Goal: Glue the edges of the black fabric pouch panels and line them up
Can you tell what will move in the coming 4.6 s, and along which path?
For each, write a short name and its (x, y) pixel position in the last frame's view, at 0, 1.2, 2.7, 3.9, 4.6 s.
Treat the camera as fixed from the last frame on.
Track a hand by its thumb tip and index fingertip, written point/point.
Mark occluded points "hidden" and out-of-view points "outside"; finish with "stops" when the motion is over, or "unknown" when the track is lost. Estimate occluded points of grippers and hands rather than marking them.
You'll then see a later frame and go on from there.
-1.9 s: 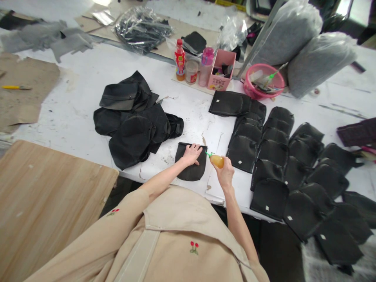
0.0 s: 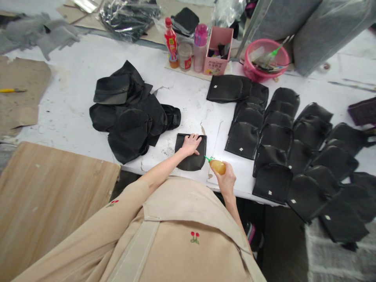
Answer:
yellow glue bottle with green nozzle: (217, 167) (217, 176) (221, 182) (215, 182) (211, 184)
left hand: (199, 154)/(202, 139) (197, 167)/(200, 163) (198, 166)/(200, 162) (202, 162)/(203, 158) (201, 162)/(203, 157)
right hand: (214, 166)/(221, 162) (213, 176)/(220, 172) (217, 184)/(225, 179) (211, 183)/(220, 178) (207, 184)/(215, 180)

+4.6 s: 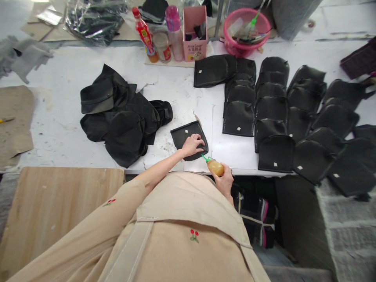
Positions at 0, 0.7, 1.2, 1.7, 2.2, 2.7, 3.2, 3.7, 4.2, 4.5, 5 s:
yellow glue bottle with green nozzle: (216, 168) (210, 170) (203, 172) (200, 172) (205, 172) (221, 173) (215, 173) (215, 173) (215, 171) (212, 173) (206, 174)
left hand: (202, 150)/(203, 145) (190, 156)/(194, 149) (190, 156)/(194, 149) (191, 156)/(193, 149) (191, 156)/(194, 149) (201, 153)/(199, 143) stops
right hand: (212, 169)/(219, 164) (206, 172)/(214, 166) (200, 174)/(207, 167) (196, 174)/(203, 167) (201, 175)/(208, 170) (218, 175)/(227, 174) (210, 173)/(219, 170) (210, 173)/(219, 169) (211, 172)/(220, 168) (208, 173)/(217, 169) (202, 174)/(210, 170)

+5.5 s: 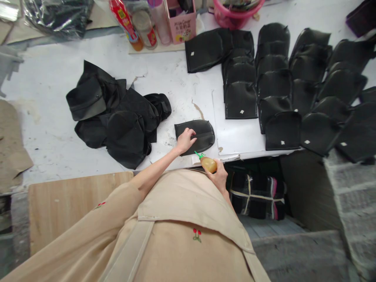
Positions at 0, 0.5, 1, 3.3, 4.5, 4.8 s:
yellow glue bottle with green nozzle: (209, 164) (201, 164) (198, 163) (230, 153) (230, 147) (230, 148)
black fabric pouch panel: (195, 137) (195, 137) (195, 139) (186, 51) (186, 55) (186, 55)
black fabric pouch panel: hidden hidden hidden hidden (185, 140) (190, 146)
left hand: (195, 139)/(195, 135) (180, 141)/(177, 142) (180, 141)/(177, 142) (173, 58)/(170, 58) (195, 144)/(196, 146) (196, 164)/(196, 151)
right hand: (205, 166)/(212, 160) (197, 166)/(203, 160) (196, 165)/(200, 161) (233, 152)/(231, 151) (234, 148)/(228, 146) (234, 148)/(228, 147)

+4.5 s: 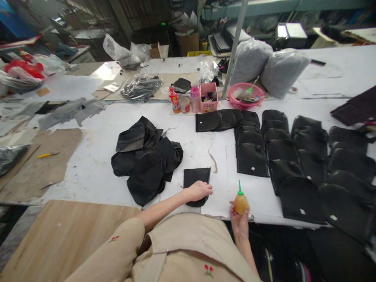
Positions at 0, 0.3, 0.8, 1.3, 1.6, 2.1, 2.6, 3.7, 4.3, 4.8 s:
yellow glue bottle with green nozzle: (241, 204) (241, 204) (237, 200) (240, 201) (240, 202) (240, 201) (241, 201) (239, 183) (236, 178) (236, 178)
black fabric pouch panel: (197, 186) (201, 192) (202, 192) (199, 179) (198, 182) (198, 181) (202, 195) (207, 182) stops
left hand: (206, 192)/(207, 195) (204, 216)/(205, 200) (207, 205)/(206, 203) (192, 147)/(192, 148) (193, 157)/(191, 154) (197, 174)/(197, 175) (215, 177)/(215, 173) (224, 198)/(222, 183) (223, 199)/(222, 183) (218, 202)/(220, 189)
right hand: (246, 205)/(239, 202) (246, 206)/(239, 202) (242, 202)/(237, 198) (244, 203)/(240, 200) (246, 204)/(240, 201) (244, 203)/(239, 201) (248, 203)/(241, 201) (237, 184)/(243, 182) (234, 178)/(239, 173) (232, 178)/(237, 174)

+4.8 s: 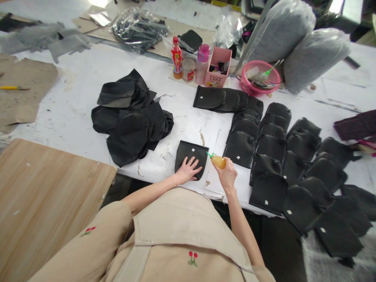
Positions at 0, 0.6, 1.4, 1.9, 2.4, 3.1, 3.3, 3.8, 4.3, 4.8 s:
yellow glue bottle with green nozzle: (219, 161) (218, 160) (218, 165) (218, 171) (216, 177) (215, 186) (215, 188) (215, 190) (216, 188) (223, 190)
right hand: (215, 161)/(221, 158) (215, 158)/(221, 157) (214, 164)/(221, 162) (214, 169)/(220, 167) (213, 177)/(220, 173) (211, 186)/(218, 181) (211, 187)/(218, 183) (211, 190)/(218, 186) (213, 190)/(218, 184) (220, 192)/(228, 189)

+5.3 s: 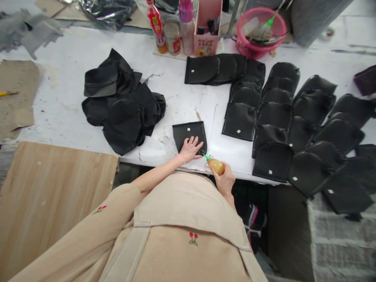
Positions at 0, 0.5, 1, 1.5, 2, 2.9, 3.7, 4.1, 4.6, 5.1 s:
yellow glue bottle with green nozzle: (216, 166) (216, 168) (218, 165) (216, 167) (214, 169) (210, 171) (211, 172) (210, 171) (213, 169) (218, 170)
left hand: (200, 156)/(202, 143) (199, 156)/(202, 143) (199, 156)/(201, 141) (199, 155)/(200, 141) (194, 160)/(197, 146) (188, 158)/(195, 148) (192, 154)/(195, 155) stops
right hand: (212, 167)/(220, 162) (213, 168)/(221, 163) (215, 166)/(224, 161) (212, 168)/(221, 163) (211, 170)/(219, 165) (207, 173)/(214, 167) (207, 173)/(214, 168) (207, 173)/(213, 167) (210, 171)/(217, 165) (216, 171)/(221, 169)

